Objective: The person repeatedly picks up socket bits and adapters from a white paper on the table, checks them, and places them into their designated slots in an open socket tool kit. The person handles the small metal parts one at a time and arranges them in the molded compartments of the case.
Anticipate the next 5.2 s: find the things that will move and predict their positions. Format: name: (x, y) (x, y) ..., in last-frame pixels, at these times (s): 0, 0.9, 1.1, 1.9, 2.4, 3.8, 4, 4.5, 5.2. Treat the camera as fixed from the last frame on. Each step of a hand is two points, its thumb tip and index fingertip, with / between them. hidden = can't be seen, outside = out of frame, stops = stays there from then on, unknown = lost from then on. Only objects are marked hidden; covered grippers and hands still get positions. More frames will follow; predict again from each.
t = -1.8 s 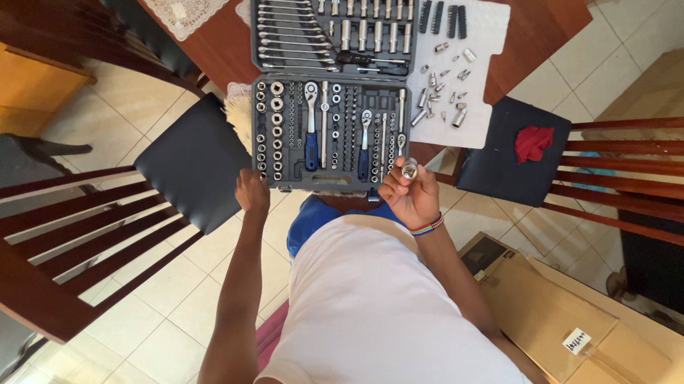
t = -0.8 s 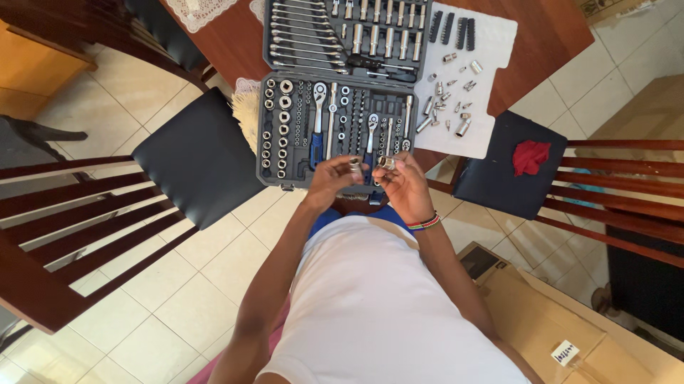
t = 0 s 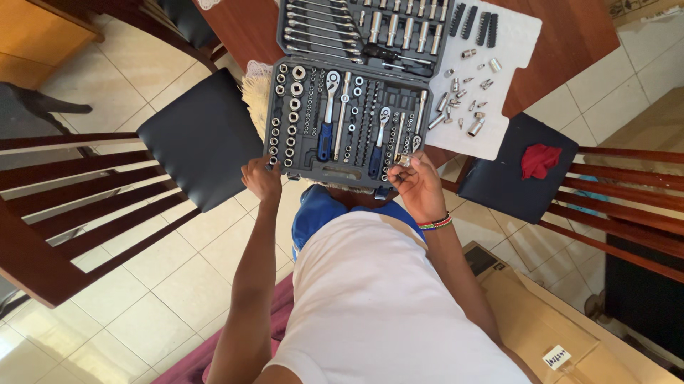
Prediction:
left hand: (278, 165)/(270, 158) (268, 158)/(267, 159) (266, 157)/(267, 157) (279, 165)/(270, 157) (279, 165)/(273, 156) (272, 146)/(268, 144) (278, 153)/(270, 148) (278, 152)/(273, 148) (276, 145)/(276, 142)

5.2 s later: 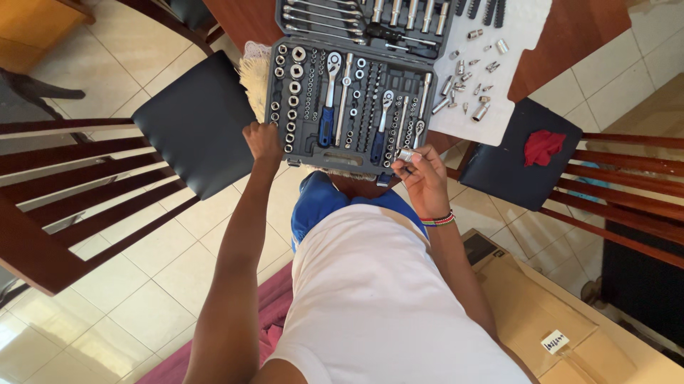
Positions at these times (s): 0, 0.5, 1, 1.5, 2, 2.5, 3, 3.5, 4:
small chrome socket: hidden hidden (285, 140) (282, 142) (266, 141) (268, 152) (272, 152) hidden hidden
left hand: (273, 137)/(273, 135) (274, 152)/(274, 145) (280, 146)/(279, 138) (277, 146)/(273, 135) (261, 139)/(262, 134) (266, 153)/(265, 153) (279, 155)/(268, 151) (277, 145)/(270, 139) (277, 147)/(271, 140)
right hand: (416, 155)/(415, 157) (417, 154)/(415, 156) (415, 152)/(412, 153) (413, 154)/(411, 154) (409, 156)/(408, 153) (410, 156)/(409, 153) (409, 158)/(409, 155) (407, 160)/(406, 154) (400, 172)/(405, 156)

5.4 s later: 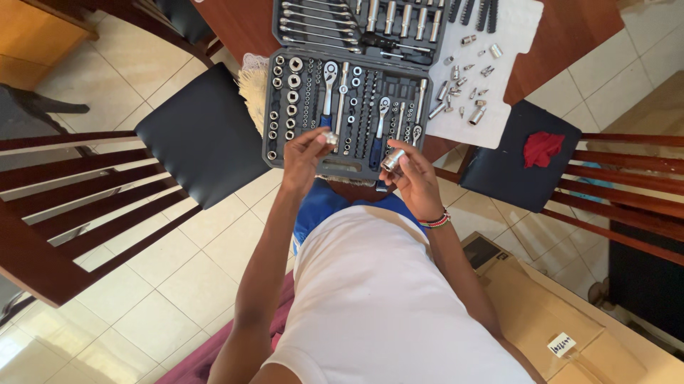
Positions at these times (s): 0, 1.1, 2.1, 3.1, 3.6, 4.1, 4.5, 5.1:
small chrome socket: (330, 139) (375, 171) (272, 145) stops
left hand: (322, 138)/(327, 130) (383, 148)/(392, 145) (283, 145)/(273, 139) (282, 146)/(266, 133) (271, 141)/(266, 139) (274, 144)/(276, 145) (269, 143)/(275, 143) (267, 141)/(277, 144)
right hand: (405, 158)/(390, 143) (386, 155)/(397, 135) (404, 151)/(398, 142) stops

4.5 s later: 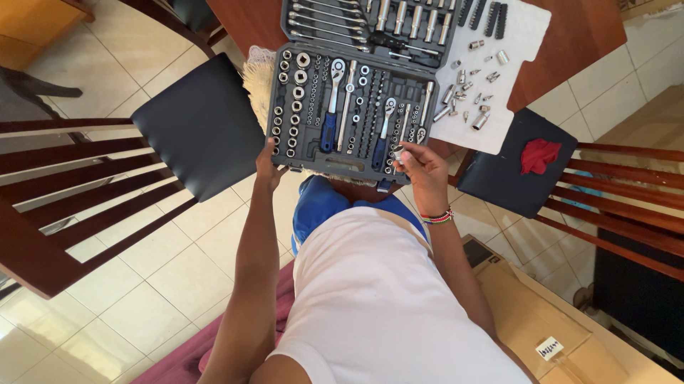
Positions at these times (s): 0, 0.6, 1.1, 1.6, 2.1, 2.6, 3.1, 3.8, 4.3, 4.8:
left hand: (270, 140)/(275, 140) (268, 138)/(278, 141) (268, 137)/(277, 144) (274, 133)/(271, 133) (296, 138)/(276, 116) (299, 154)/(281, 134) (291, 152)/(253, 151) (277, 124)/(269, 119) (275, 127)/(266, 124) (281, 129)/(279, 125)

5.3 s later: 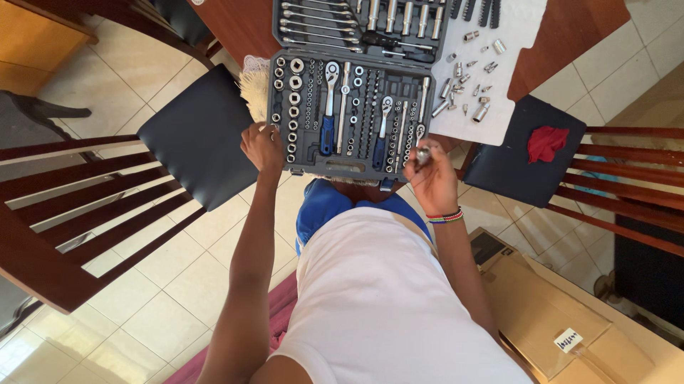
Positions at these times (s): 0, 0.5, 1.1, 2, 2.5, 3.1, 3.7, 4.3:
large chrome socket: (421, 156) (431, 141) (439, 129) hidden hidden hidden hidden hidden
short chrome socket: (273, 128) (361, 150) (399, 158) (435, 138) (444, 128) hidden hidden hidden
polished chrome socket: (498, 46) (498, 46) (498, 46) (498, 46) (498, 46) (498, 46) (523, 38) (485, 119)
left hand: (277, 132)/(275, 129) (353, 154)/(350, 133) (397, 159)/(399, 146) (435, 143)/(427, 131) (450, 138)/(443, 111) (426, 123)/(419, 107) (429, 115)/(424, 101) (475, 137)/(475, 111)
right hand: (437, 150)/(423, 147) (395, 148)/(376, 153) (437, 129)/(443, 126) (448, 121)/(434, 122) (449, 133)/(445, 130) (483, 71)/(489, 73) (514, 42)/(519, 33) (499, 119)/(486, 105)

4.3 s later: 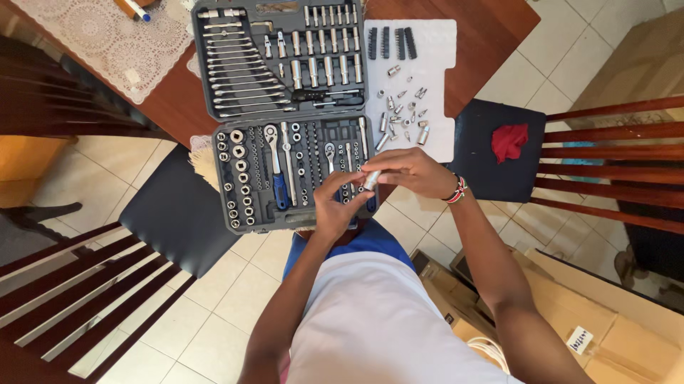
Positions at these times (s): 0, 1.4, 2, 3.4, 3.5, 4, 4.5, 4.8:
polished chrome socket: (371, 180) (213, 228) (192, 214) hidden hidden (188, 223) stops
medium chrome socket: (228, 187) (228, 187) (228, 187) (224, 189) (224, 189) (214, 189) (271, 210) (277, 212)
left hand: (371, 195)/(362, 174) (237, 216)/(223, 208) (209, 204)/(199, 201) (223, 197)/(215, 190) (224, 196)/(216, 190) (213, 192)/(207, 188) (248, 227)/(245, 213) (253, 232)/(249, 216)
right hand: (380, 180)/(366, 169) (292, 251)/(292, 234) (300, 240)/(299, 224) (305, 234)/(306, 218) (305, 233)/(306, 217) (307, 232)/(307, 216) (276, 223)/(272, 207) (276, 226)/(273, 213)

